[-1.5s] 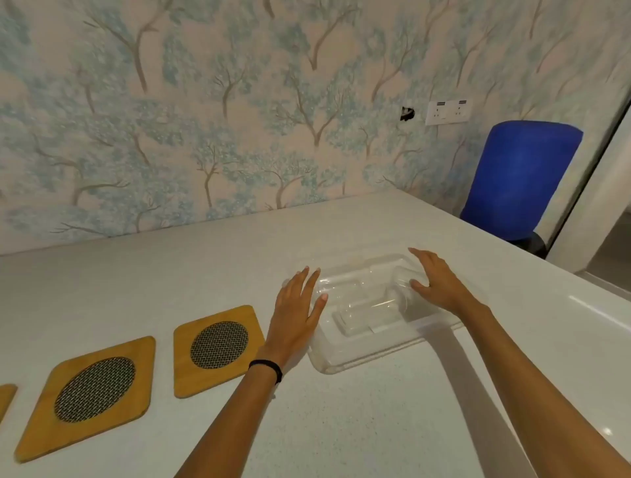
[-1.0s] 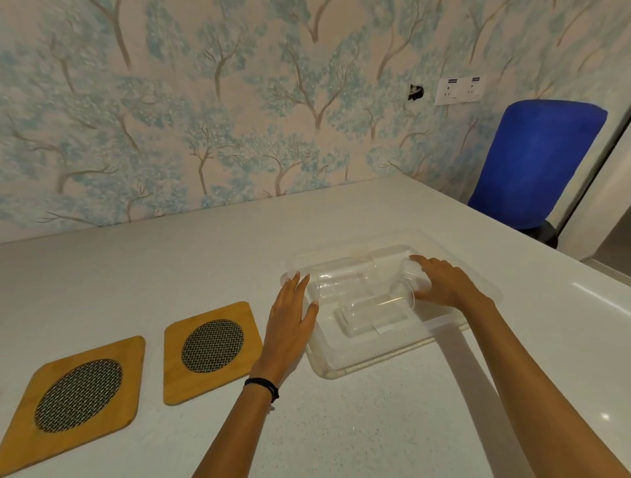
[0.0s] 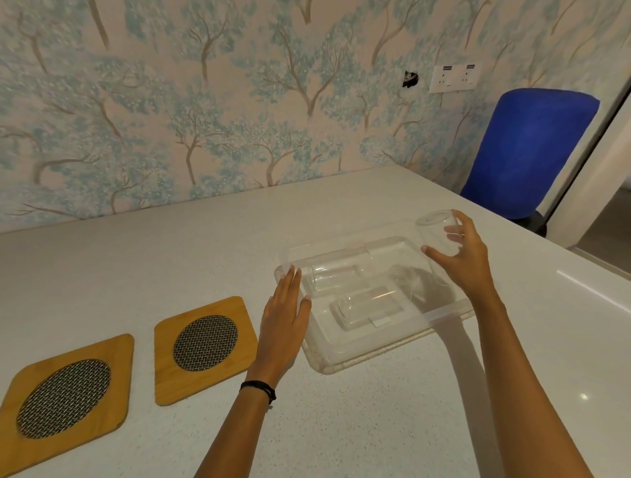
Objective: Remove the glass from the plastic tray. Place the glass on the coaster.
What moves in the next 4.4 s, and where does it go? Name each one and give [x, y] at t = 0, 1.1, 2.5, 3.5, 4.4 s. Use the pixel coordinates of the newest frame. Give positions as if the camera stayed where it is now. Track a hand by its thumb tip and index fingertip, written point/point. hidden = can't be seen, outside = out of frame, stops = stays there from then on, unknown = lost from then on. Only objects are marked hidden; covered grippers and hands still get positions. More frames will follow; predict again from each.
clear drinking glass: [434, 242] [440, 261] stops
clear drinking glass: [369, 305] [369, 305] [374, 301] [399, 269] [403, 278]
right hand: [422, 246]/[451, 211] [425, 261]/[457, 227] [364, 320]/[331, 290] [387, 271]/[388, 244] [350, 267]/[346, 247]

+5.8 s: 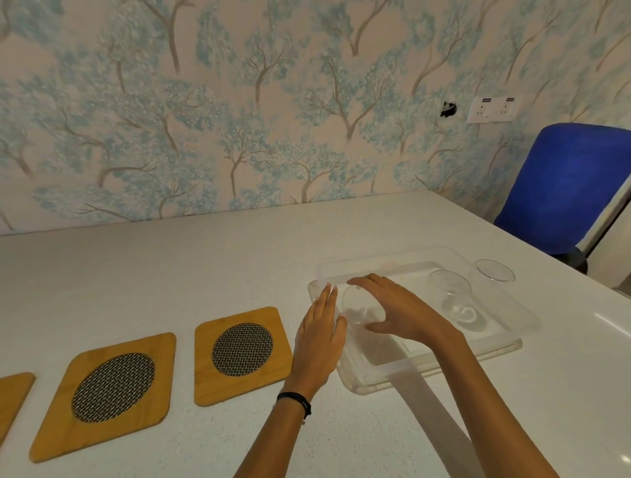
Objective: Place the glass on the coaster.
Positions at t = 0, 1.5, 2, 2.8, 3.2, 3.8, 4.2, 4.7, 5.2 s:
clear drinking glass: [363, 306] [382, 304] [384, 306] [381, 305] [373, 285] [269, 305] [240, 328] stops
left hand: [342, 312]/[334, 283] [343, 313]/[337, 285] [345, 315]/[341, 291] [216, 365]/[218, 344] [214, 365]/[216, 345] [218, 364]/[211, 337] [218, 364]/[210, 336] [217, 364]/[214, 335] [236, 362]/[241, 355]
right hand: [360, 325]/[347, 281] [369, 306]/[377, 269] [376, 309]/[381, 270] [368, 303]/[378, 270] [361, 283]/[373, 245] [250, 302]/[262, 265] [218, 325]/[230, 288] [223, 326]/[226, 289] [293, 283]/[289, 258]

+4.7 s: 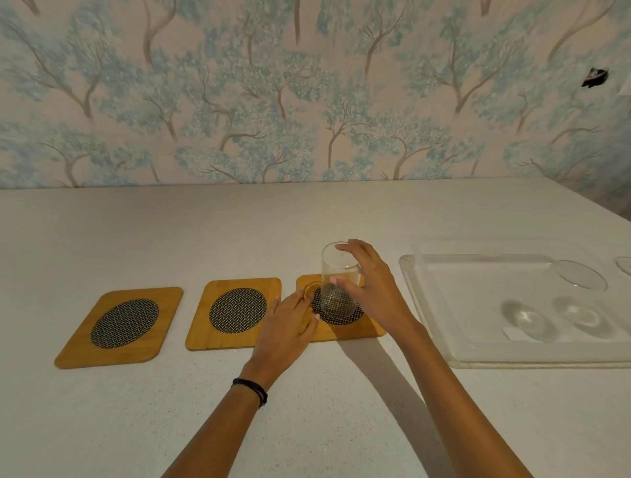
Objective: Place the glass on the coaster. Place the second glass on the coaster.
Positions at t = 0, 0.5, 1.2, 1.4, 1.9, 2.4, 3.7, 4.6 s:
clear drinking glass: [553, 297] [553, 297] [546, 294] [548, 296] [552, 295] [536, 264] [323, 296] [232, 286]
left hand: [317, 311]/[315, 285] [341, 309]/[343, 305] [465, 352]/[472, 321] [462, 351]/[471, 319] [465, 359]/[471, 321] [454, 356]/[457, 312] [229, 346]/[222, 315] [220, 342]/[210, 322]
right hand: [331, 277]/[336, 245] [406, 247]/[403, 223] [546, 279]/[560, 254] [548, 286]/[564, 260] [543, 285]/[566, 258] [528, 257]/[552, 225] [304, 298]/[301, 250] [209, 286]/[212, 248]

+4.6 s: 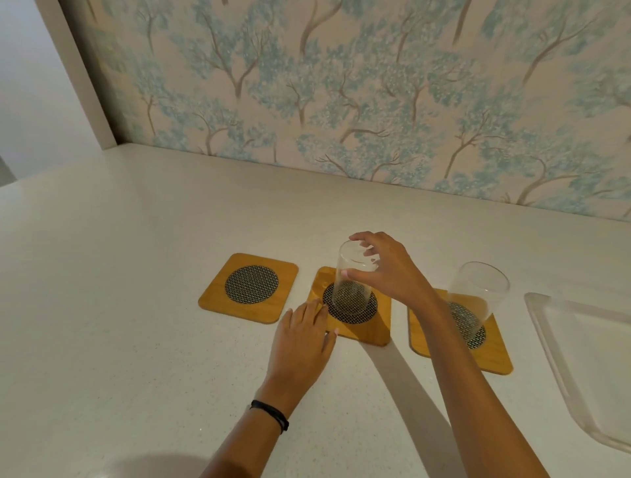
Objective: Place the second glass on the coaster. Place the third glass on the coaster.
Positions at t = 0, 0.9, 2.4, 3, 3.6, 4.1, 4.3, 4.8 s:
left hand: [333, 327]/[324, 305] [356, 330]/[358, 314] outside outside outside [605, 415]/[624, 383] [585, 407]/[595, 378] [469, 388]/[469, 361]
right hand: [341, 273]/[348, 238] [415, 305]/[405, 274] outside outside outside outside outside outside

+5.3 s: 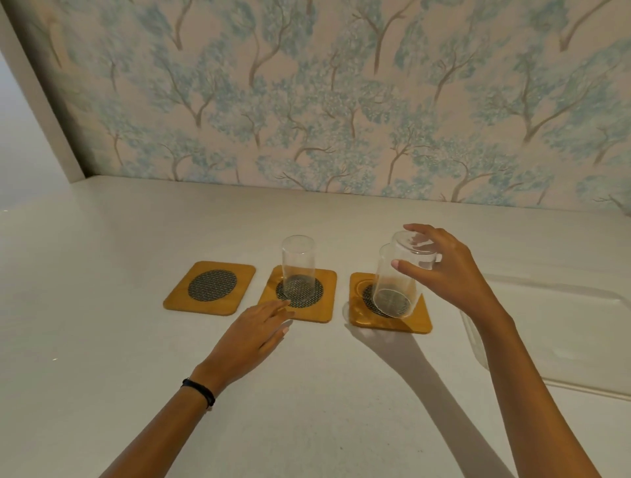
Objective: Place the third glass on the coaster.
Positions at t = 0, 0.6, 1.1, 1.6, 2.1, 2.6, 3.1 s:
clear drinking glass: [404, 274] [294, 277] [236, 270] [208, 255] [201, 253] [196, 259] [194, 261]
left hand: [286, 326]/[295, 311] [201, 302]/[207, 283] [183, 300]/[184, 280] stops
right hand: [393, 261]/[403, 226] [284, 271]/[290, 234] [228, 262]/[238, 228] [197, 246]/[210, 218] [189, 245]/[201, 219] [183, 252]/[195, 226] [180, 256]/[189, 230]

